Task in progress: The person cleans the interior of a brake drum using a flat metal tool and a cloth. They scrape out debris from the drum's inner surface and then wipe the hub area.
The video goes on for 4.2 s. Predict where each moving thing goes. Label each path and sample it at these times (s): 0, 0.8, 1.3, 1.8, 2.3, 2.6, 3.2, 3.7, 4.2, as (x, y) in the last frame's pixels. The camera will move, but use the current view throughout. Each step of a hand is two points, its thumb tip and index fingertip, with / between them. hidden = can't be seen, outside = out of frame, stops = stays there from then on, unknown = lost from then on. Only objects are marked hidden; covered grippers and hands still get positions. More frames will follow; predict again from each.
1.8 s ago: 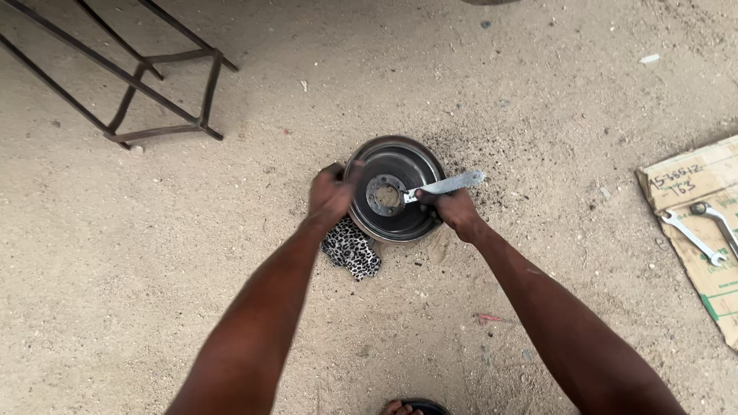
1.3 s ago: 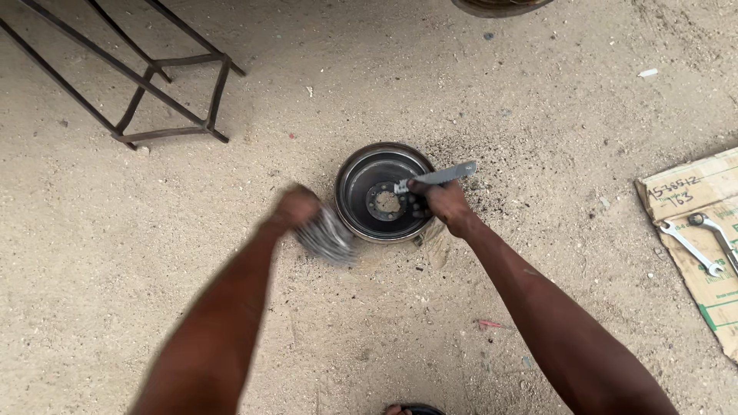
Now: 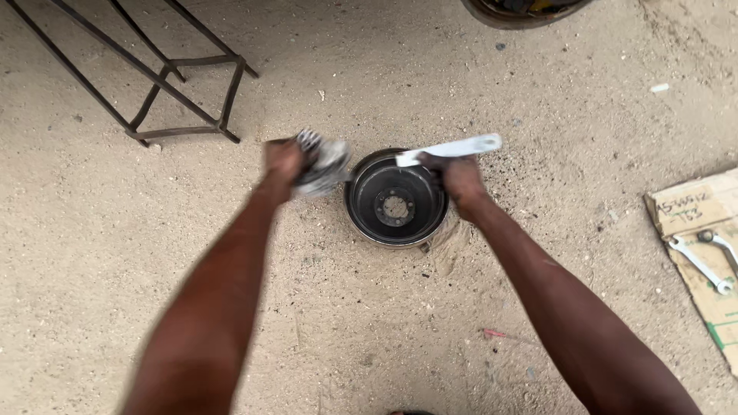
round metal brake drum: (395, 198) (419, 200) stops
leopard-print cloth: (319, 163) (313, 231) stops
flat metal scraper tool: (450, 150) (475, 182) (491, 184) (468, 154) (433, 154) (422, 157) (404, 164) (395, 190) (394, 184)
left hand: (309, 149)/(314, 155) (387, 179)/(378, 172) (383, 187)/(376, 167) (389, 184)/(384, 163) (387, 187)/(385, 165) (386, 188)/(386, 178) (387, 190)/(394, 168) (374, 184)/(393, 158) (378, 178)/(392, 163)
right hand: (419, 158)/(417, 162) (455, 199)/(457, 196) (463, 182)/(459, 185) (435, 157)/(434, 155) (409, 165)/(407, 166) (401, 176)/(401, 177) (390, 193)/(388, 188) (387, 205)/(385, 203) (382, 202)/(377, 197)

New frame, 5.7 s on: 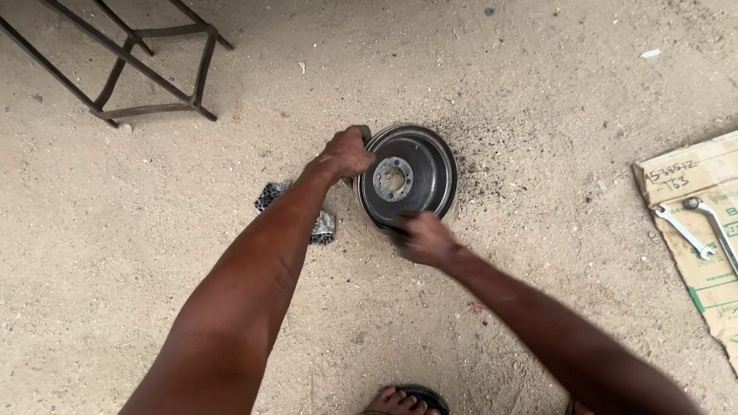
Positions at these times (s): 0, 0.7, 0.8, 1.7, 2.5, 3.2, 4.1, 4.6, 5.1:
flat metal scraper tool: (398, 234) (419, 252) (416, 252) (380, 230) (368, 202) (386, 170) (405, 140) (415, 126) (426, 98)
left hand: (368, 162)/(362, 140) (360, 169)/(359, 143) (362, 169)/(361, 139) (345, 179)/(336, 159) (358, 160)/(350, 158) (358, 139)/(361, 165) (362, 156)/(371, 162) (384, 172)/(376, 166) (371, 170)/(359, 163)
right hand: (394, 235)/(399, 238) (403, 241)/(403, 228) (406, 245)/(407, 236) (379, 224)/(384, 225) (363, 195)/(367, 194) (371, 180)/(379, 184) (373, 172)/(377, 171) (408, 134)/(411, 134) (404, 124)/(409, 129)

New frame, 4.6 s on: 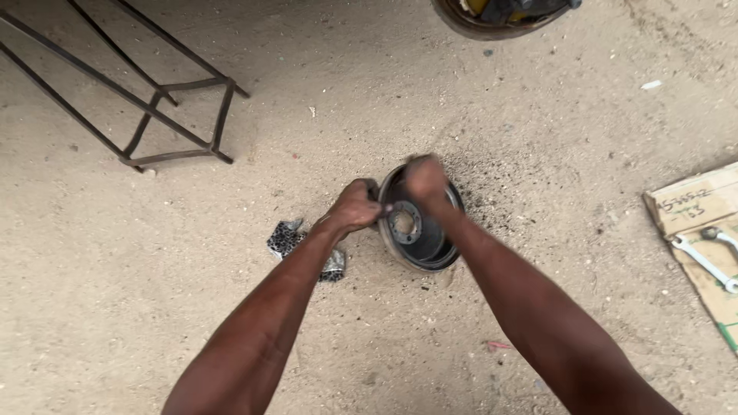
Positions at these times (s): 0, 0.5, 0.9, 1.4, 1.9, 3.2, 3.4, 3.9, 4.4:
flat metal scraper tool: (417, 161) (427, 136) (448, 143) (454, 185) (448, 146) (475, 187) (454, 162) (447, 165) (492, 174)
left hand: (388, 210)/(381, 204) (375, 207)/(365, 201) (364, 211)/(357, 196) (375, 202)/(365, 190) (401, 189)/(388, 179) (396, 206)/(377, 177) (395, 212)/(379, 179) stops
right hand: (411, 169)/(415, 169) (406, 161)/(412, 165) (429, 156)/(430, 154) (435, 176)/(427, 176) (434, 163)/(421, 159) (461, 191)/(474, 183) (446, 169)/(447, 162) (448, 173)/(441, 171) (458, 181)/(475, 192)

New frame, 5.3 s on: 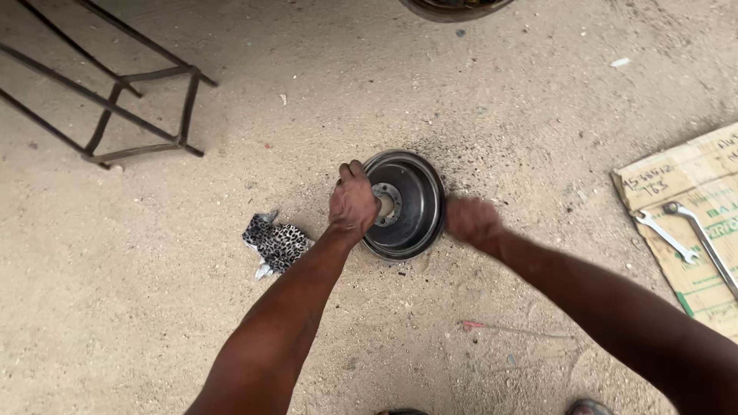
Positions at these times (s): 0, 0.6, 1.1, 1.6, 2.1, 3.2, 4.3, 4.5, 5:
flat metal scraper tool: (467, 206) (468, 247) (442, 279) (443, 274) (426, 260) (414, 255) (424, 260) (449, 231) (435, 253)
right hand: (443, 212)/(456, 206) (429, 233)/(426, 234) (417, 248)/(413, 260) (412, 257)/(416, 270) (403, 255)/(405, 254) (396, 260)/(402, 260) (409, 261)/(414, 262) (440, 240)/(439, 237) (427, 259)/(427, 260)

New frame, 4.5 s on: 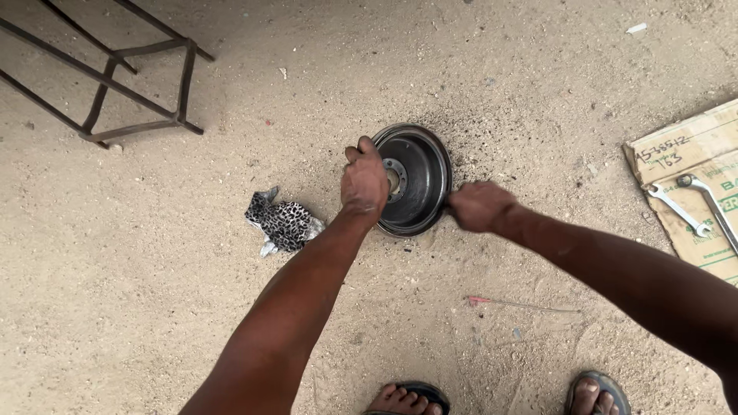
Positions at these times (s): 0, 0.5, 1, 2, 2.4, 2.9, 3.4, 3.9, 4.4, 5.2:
flat metal scraper tool: (459, 203) (444, 226) (441, 229) (454, 214) (453, 204) (466, 175) (478, 180) (473, 194) (471, 199) (481, 200)
right hand: (450, 212)/(448, 210) (436, 232)/(435, 233) (420, 236)/(424, 238) (437, 223)/(441, 224) (442, 217)/(447, 220) (460, 188)/(468, 196) (443, 207)/(451, 208) (454, 207)/(456, 210) (452, 211)/(454, 212) (447, 216)/(443, 217)

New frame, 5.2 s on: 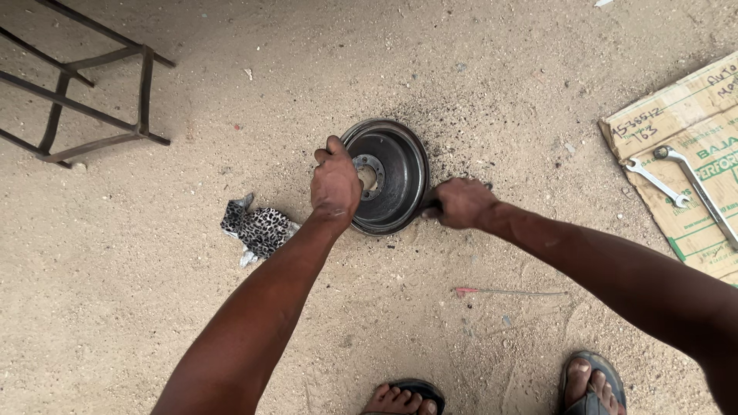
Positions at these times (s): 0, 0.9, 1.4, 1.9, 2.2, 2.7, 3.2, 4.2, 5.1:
flat metal scraper tool: (455, 194) (461, 156) (465, 156) (460, 136) (458, 133) (455, 149) (441, 166) (417, 240) (417, 213)
left hand: (347, 167)/(334, 152) (346, 167)/(333, 150) (346, 165)/(333, 150) (342, 164)/(331, 151) (342, 164)/(332, 151) (342, 164)/(332, 153) (343, 164)/(328, 147) (339, 179)/(335, 150) (343, 179)/(335, 131)
right hand: (422, 213)/(419, 214) (453, 166)/(454, 180) (443, 178)/(447, 182) (443, 151)/(443, 163) (415, 146)/(433, 148) (427, 153)/(429, 157) (430, 175)/(434, 186) (401, 231)/(401, 245) (411, 231)/(421, 223)

